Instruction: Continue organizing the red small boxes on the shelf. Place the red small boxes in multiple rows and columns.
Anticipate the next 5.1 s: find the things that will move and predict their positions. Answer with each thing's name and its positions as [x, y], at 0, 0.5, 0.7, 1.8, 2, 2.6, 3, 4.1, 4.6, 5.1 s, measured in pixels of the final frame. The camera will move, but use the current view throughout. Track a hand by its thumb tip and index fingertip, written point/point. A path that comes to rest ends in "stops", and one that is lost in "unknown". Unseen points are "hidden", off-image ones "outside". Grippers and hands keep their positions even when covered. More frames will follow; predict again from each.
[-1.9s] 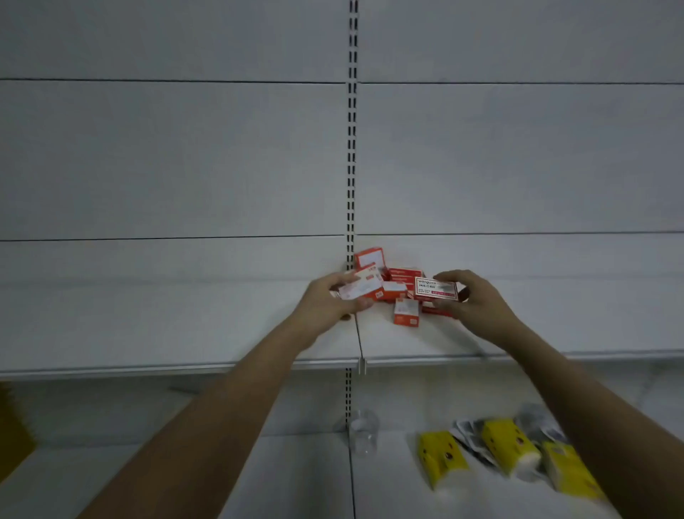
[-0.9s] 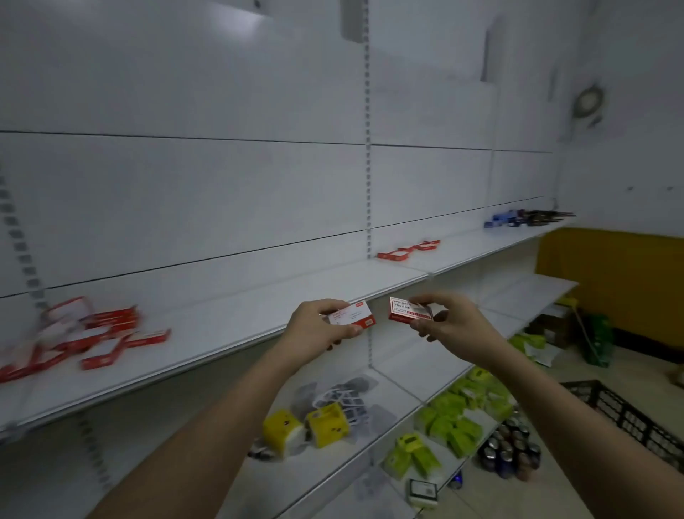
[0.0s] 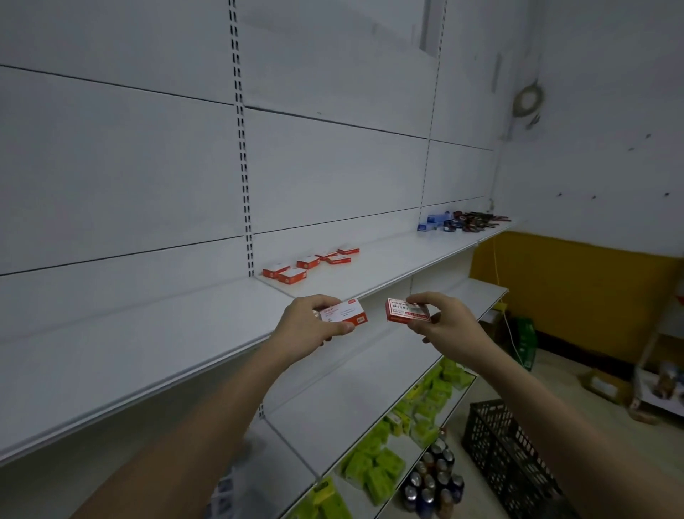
red and white paper clip box: [343, 312] [383, 270] [389, 264] [344, 254] [346, 253] [365, 250] [379, 248] hidden hidden hidden
red staple box: [407, 311] [426, 269] [425, 261] [359, 253] [358, 253] [369, 251] [369, 251] hidden hidden hidden
left hand: [351, 325]/[343, 301] [385, 278]/[370, 265] [387, 271]/[370, 263] [329, 265]/[321, 259] [331, 265]/[323, 260] [358, 265]/[338, 269] [336, 308]/[311, 322] unknown
right hand: [411, 322]/[407, 299] [430, 275]/[424, 261] [428, 268]/[423, 256] [364, 254]/[358, 251] [364, 252]/[357, 252] [361, 258]/[351, 264] [352, 286]/[340, 296] outside unknown

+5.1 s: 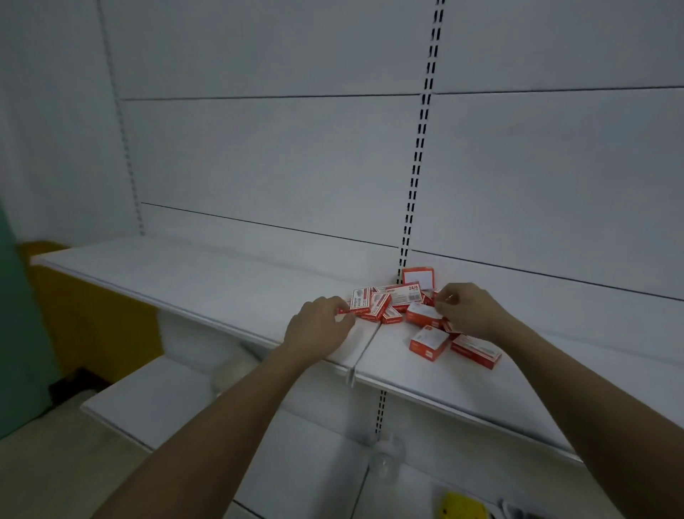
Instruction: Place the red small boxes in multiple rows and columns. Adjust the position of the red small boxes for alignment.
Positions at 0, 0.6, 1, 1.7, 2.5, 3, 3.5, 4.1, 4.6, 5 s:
red and white paper clip box: [424, 314] [424, 314] [424, 314] [425, 314] [427, 316] [423, 305] [416, 303] [542, 393] hidden hidden
red staple box: [403, 293] [400, 287] [400, 294] [408, 307] [476, 321] [477, 322] [488, 316] outside hidden hidden
left hand: [353, 312]/[348, 308] [337, 295]/[338, 293] [329, 281]/[336, 276] [402, 323]/[408, 291] [426, 324]/[428, 297] [428, 321]/[428, 294] [414, 323]/[417, 288] [537, 427]/[545, 368] unknown
right hand: [438, 301]/[434, 301] [411, 289]/[407, 278] [412, 302]/[413, 293] [413, 326]/[412, 293] [473, 335]/[483, 317] [473, 338]/[480, 315] [494, 335]/[504, 309] outside unknown

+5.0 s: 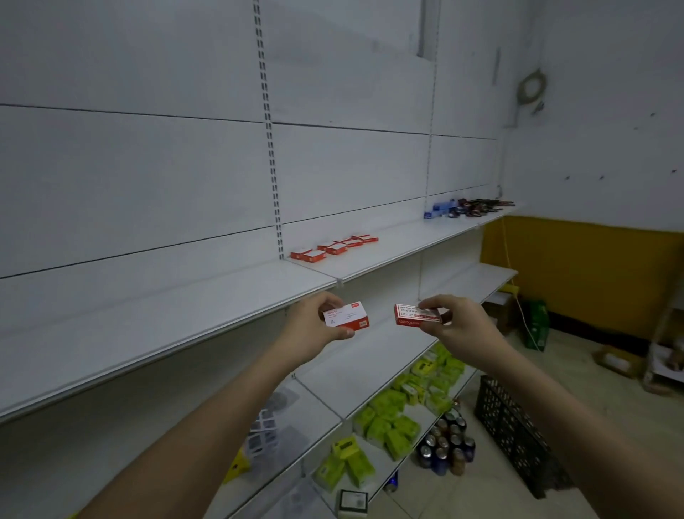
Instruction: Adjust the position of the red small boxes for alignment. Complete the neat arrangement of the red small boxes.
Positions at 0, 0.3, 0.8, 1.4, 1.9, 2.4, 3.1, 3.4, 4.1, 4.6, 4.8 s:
red and white paper clip box: [346, 317] [366, 280] [348, 259] [336, 259] [328, 260] stops
red staple box: [417, 316] [417, 277] [387, 253] [367, 247] [360, 247] stops
left hand: [354, 333]/[345, 305] [371, 291]/[364, 274] [356, 263]/[347, 250] [345, 259]/[336, 251] [336, 258]/[329, 254] [339, 257]/[327, 250] [293, 298]/[273, 313] [206, 348]/[167, 374] outside outside outside
right hand: [423, 324]/[418, 307] [421, 281]/[417, 269] [390, 254]/[387, 248] [371, 246]/[369, 242] [371, 245]/[363, 243] [372, 240]/[365, 237] [306, 283]/[302, 289] [226, 326]/[222, 334] outside outside outside

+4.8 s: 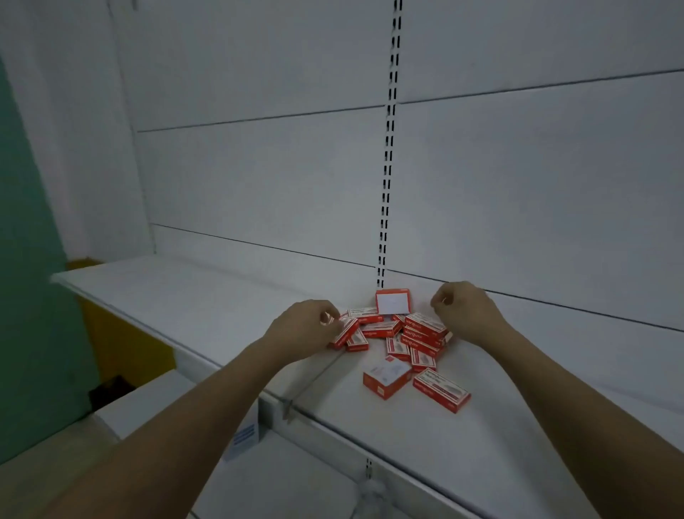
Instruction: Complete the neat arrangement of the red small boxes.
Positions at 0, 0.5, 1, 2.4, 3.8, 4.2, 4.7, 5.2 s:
red and white paper clip box: [392, 302] [392, 302] [386, 301] [394, 311] outside hidden hidden hidden
red staple box: [426, 324] [426, 324] [427, 323] [440, 301] outside hidden hidden hidden
left hand: [343, 318]/[340, 315] [384, 282]/[389, 291] [388, 279]/[394, 280] [394, 325]/[409, 296] outside unknown
right hand: [437, 300]/[432, 307] [447, 302]/[438, 317] [425, 326]/[433, 311] [438, 310]/[448, 289] outside unknown

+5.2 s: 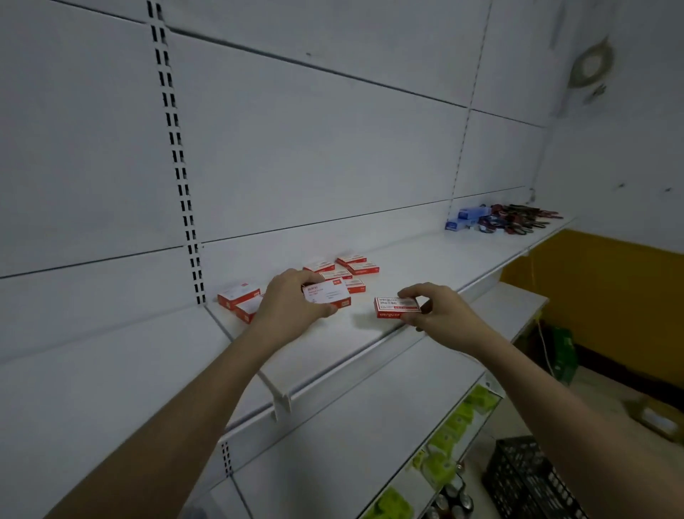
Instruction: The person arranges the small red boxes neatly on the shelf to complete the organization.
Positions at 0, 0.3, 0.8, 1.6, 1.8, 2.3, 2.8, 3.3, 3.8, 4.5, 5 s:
red and white paper clip box: [327, 293] [322, 281] [353, 292] [365, 294] [368, 294] hidden hidden hidden hidden hidden hidden
red staple box: [397, 307] [388, 277] [390, 273] [391, 276] [391, 276] hidden hidden hidden hidden hidden hidden
left hand: [336, 305]/[323, 273] [326, 295]/[315, 268] [343, 300]/[330, 283] [327, 308]/[299, 300] [262, 367]/[219, 366] unknown
right hand: [403, 313]/[399, 292] [390, 283]/[386, 268] [386, 280]/[383, 272] [345, 301]/[333, 304] [287, 353]/[271, 355] unknown

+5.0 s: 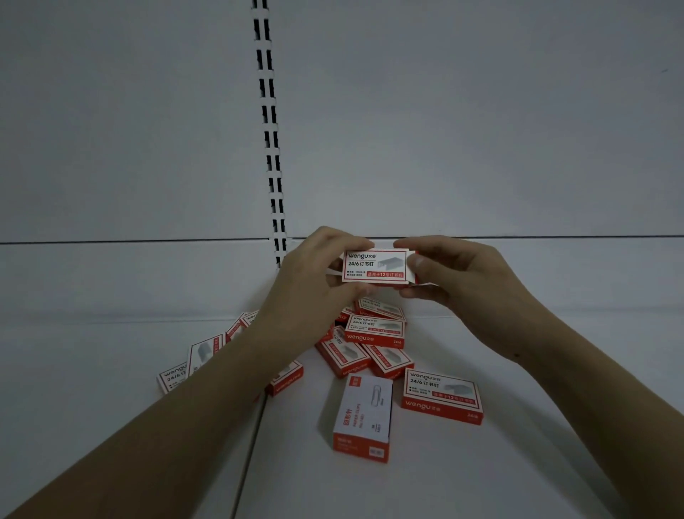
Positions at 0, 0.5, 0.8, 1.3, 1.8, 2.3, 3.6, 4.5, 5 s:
red staple box: [376, 266] [376, 263] [376, 264] [376, 261] [381, 261] [392, 290] [461, 325] hidden hidden
red and white paper clip box: [363, 417] [363, 417] [363, 417] [363, 417] [363, 417] [363, 417] [373, 385] hidden outside
left hand: [372, 284]/[373, 239] [372, 282]/[372, 237] [371, 281]/[372, 237] [373, 280]/[370, 232] [380, 278]/[376, 232] [391, 310]/[383, 249] [390, 417]/[359, 360] outside outside
right hand: [414, 258]/[395, 245] [416, 257]/[396, 242] [414, 258]/[396, 243] [417, 253]/[398, 236] [425, 246]/[403, 244] [388, 306]/[383, 262] [461, 350]/[456, 309] unknown

